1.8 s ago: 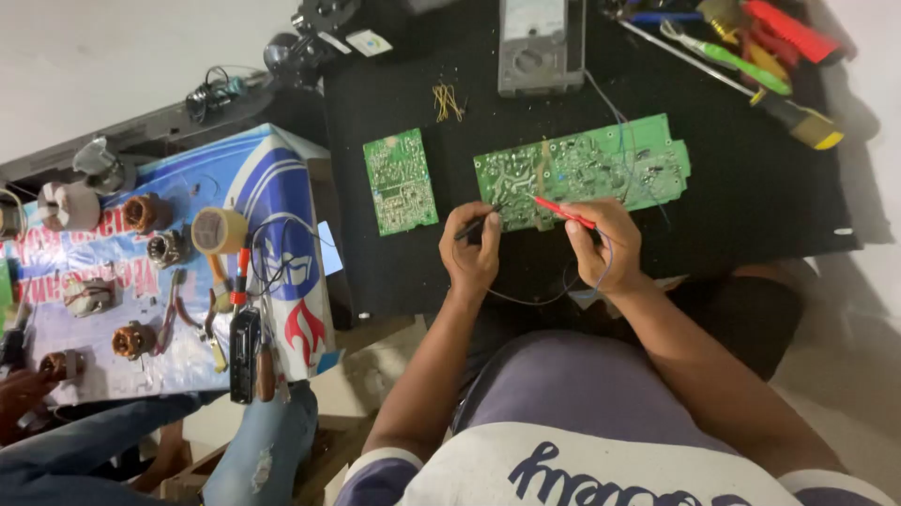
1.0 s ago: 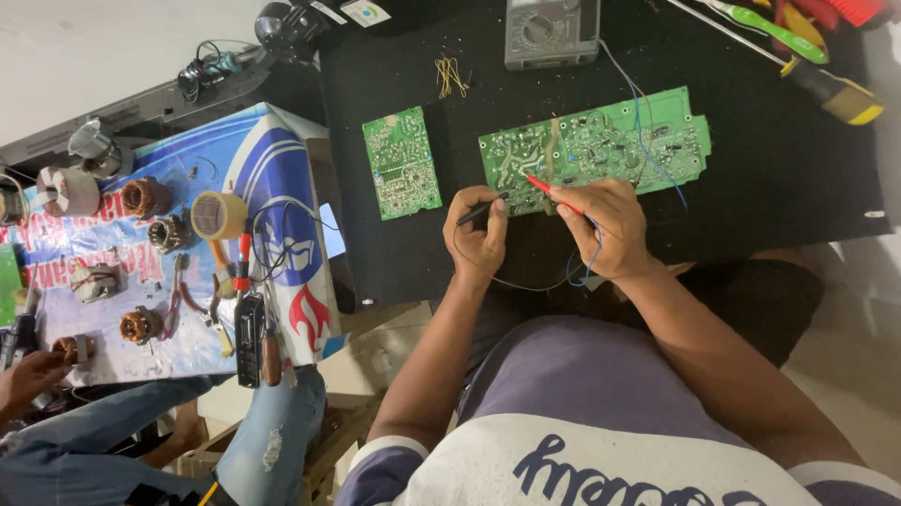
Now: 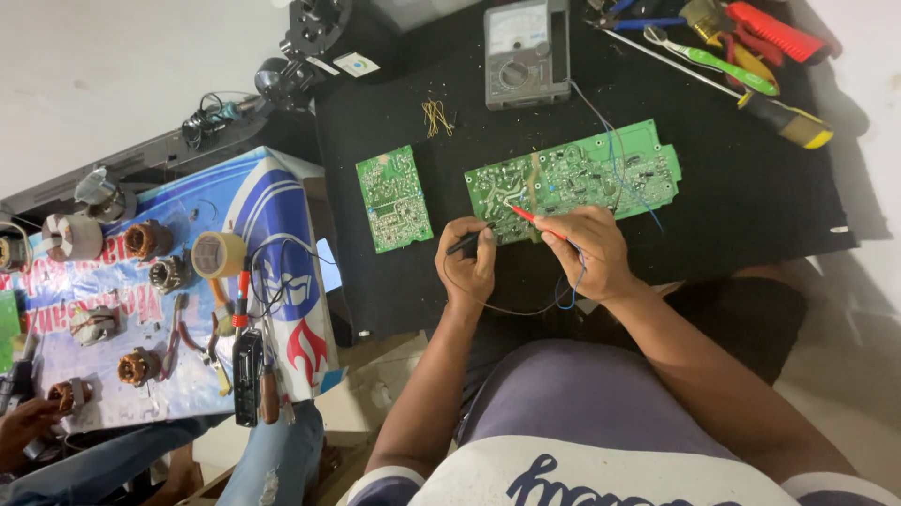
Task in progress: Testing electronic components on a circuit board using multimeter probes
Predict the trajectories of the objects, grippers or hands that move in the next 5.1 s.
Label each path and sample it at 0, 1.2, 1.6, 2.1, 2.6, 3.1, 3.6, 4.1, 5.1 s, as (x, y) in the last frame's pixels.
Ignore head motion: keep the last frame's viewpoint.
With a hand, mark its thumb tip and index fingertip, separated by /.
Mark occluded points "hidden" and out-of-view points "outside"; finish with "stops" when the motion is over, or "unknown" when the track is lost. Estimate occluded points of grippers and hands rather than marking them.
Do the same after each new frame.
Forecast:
red multimeter probe: (541, 224) (561, 209) (561, 209) (559, 208) (559, 209) (559, 209) (558, 210) (572, 217) (565, 218)
black multimeter probe: (467, 240) (482, 232) (489, 230) (490, 234) (494, 232) (492, 233) (492, 233) (479, 226) (480, 226)
left hand: (487, 229)/(483, 229) (494, 227)/(488, 221) (502, 229)/(499, 223) (508, 227)/(505, 219) (507, 225)/(507, 217) (509, 227)/(507, 219) (508, 226)/(506, 220) (484, 224)/(483, 217) (486, 224)/(485, 216)
right hand: (544, 233)/(537, 223) (564, 217)/(557, 207) (565, 217)/(558, 205) (562, 217)/(555, 205) (561, 217)/(554, 206) (562, 219)/(554, 207) (560, 218)/(553, 208) (579, 218)/(570, 211) (568, 220)/(560, 213)

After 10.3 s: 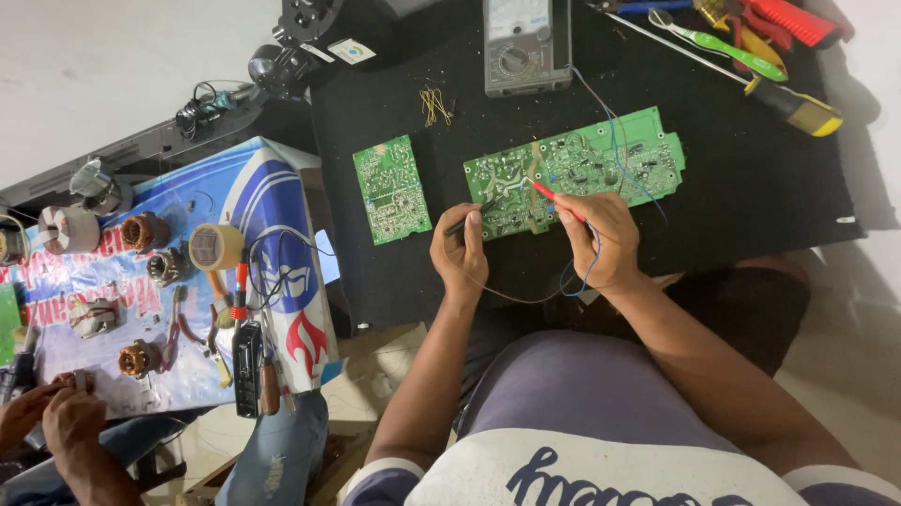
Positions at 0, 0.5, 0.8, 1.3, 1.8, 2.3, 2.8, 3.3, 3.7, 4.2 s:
red multimeter probe: (560, 201) (559, 201) (561, 201) (560, 202) (560, 201) (560, 202) (559, 202) (558, 201) (558, 203) (608, 205)
black multimeter probe: (466, 221) (468, 220) (468, 221) (467, 222) (466, 221) (466, 221) (466, 223) (465, 222) (466, 221) (455, 240)
right hand: (561, 210)/(552, 198) (562, 209)/(553, 197) (563, 209)/(556, 197) (561, 210)/(554, 200) (561, 210)/(554, 198) (561, 210)/(554, 198) (561, 211)/(554, 199) (561, 210)/(554, 198) (561, 208)/(555, 198) (592, 201)/(609, 201)

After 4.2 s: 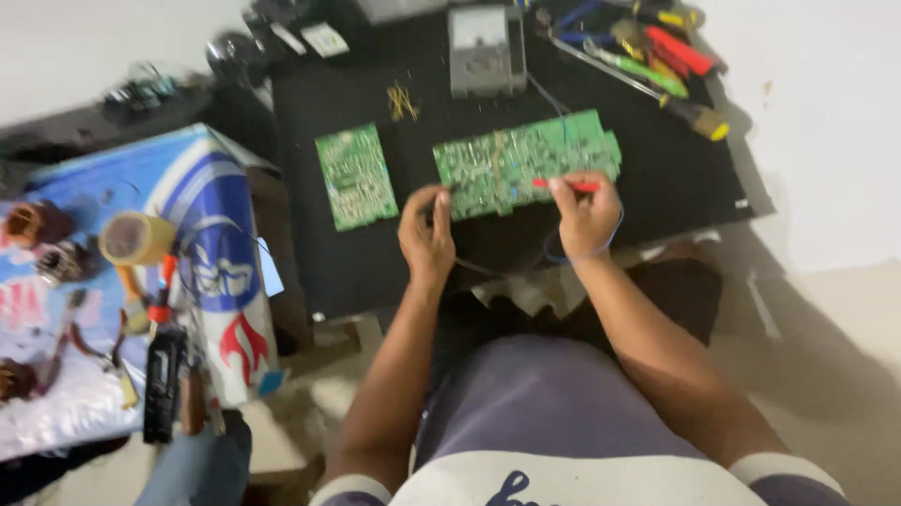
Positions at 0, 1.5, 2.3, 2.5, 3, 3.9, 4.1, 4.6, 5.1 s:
red multimeter probe: (567, 184) (567, 182) (574, 176) (570, 177) (547, 193) (547, 197) stops
black multimeter probe: (431, 211) (431, 201) (437, 190) (442, 189) (462, 189) (459, 194) (456, 199) (468, 200) (469, 201)
left hand: (442, 196)/(441, 190) (442, 189)/(439, 176) (449, 185)/(449, 170) (455, 186)/(448, 173) (476, 186)/(473, 177) (473, 190)/(467, 186) (470, 193)/(466, 192) (482, 196)/(479, 193) (483, 197)/(481, 195)
right hand: (554, 180)/(568, 181) (554, 180)/(562, 174) (571, 172)/(569, 170) (567, 174)/(566, 170) (540, 193)/(539, 188) (541, 196)/(539, 192) stops

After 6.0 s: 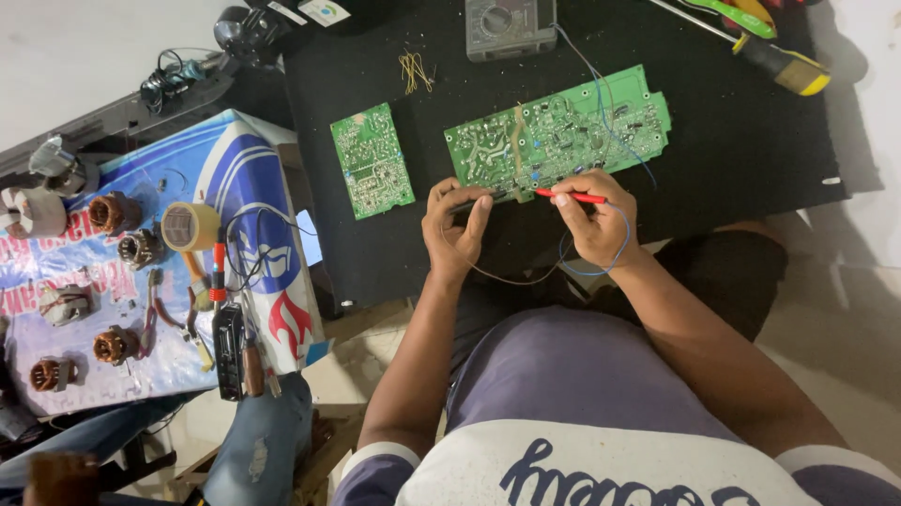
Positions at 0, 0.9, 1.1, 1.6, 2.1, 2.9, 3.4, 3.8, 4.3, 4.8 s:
black multimeter probe: (476, 202) (487, 209) stops
left hand: (489, 199)/(485, 194) (500, 204)/(497, 200) (503, 205)/(500, 199) stops

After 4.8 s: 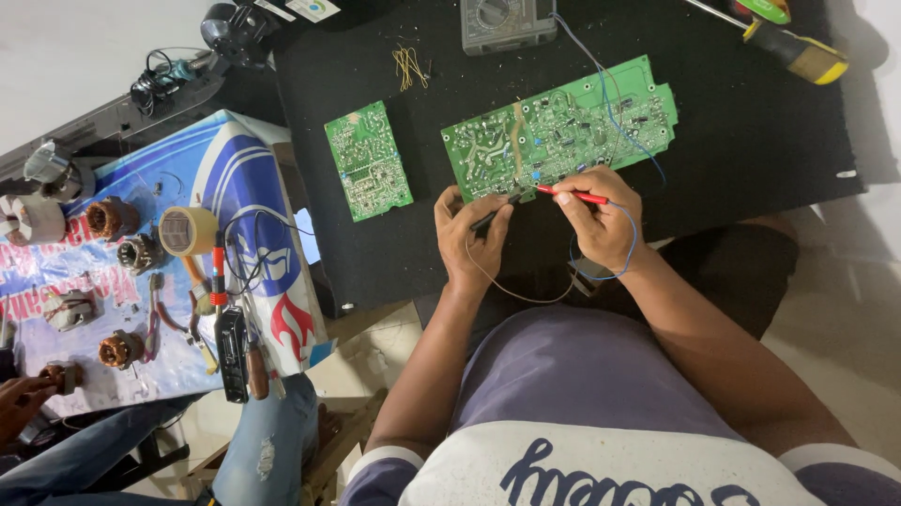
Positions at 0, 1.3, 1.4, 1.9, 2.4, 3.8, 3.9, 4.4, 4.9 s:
black multimeter probe: (493, 212) (489, 212) (489, 211) (490, 211) (493, 211) (486, 203) (491, 196) (493, 182) (495, 182)
left hand: (509, 206)/(503, 202) (505, 209)/(498, 203) (502, 206)/(499, 200) (505, 206)/(498, 198) (511, 207)/(507, 201) (511, 200)/(502, 189) (513, 193)/(504, 185) (514, 183)/(508, 180) (514, 183)/(508, 178)

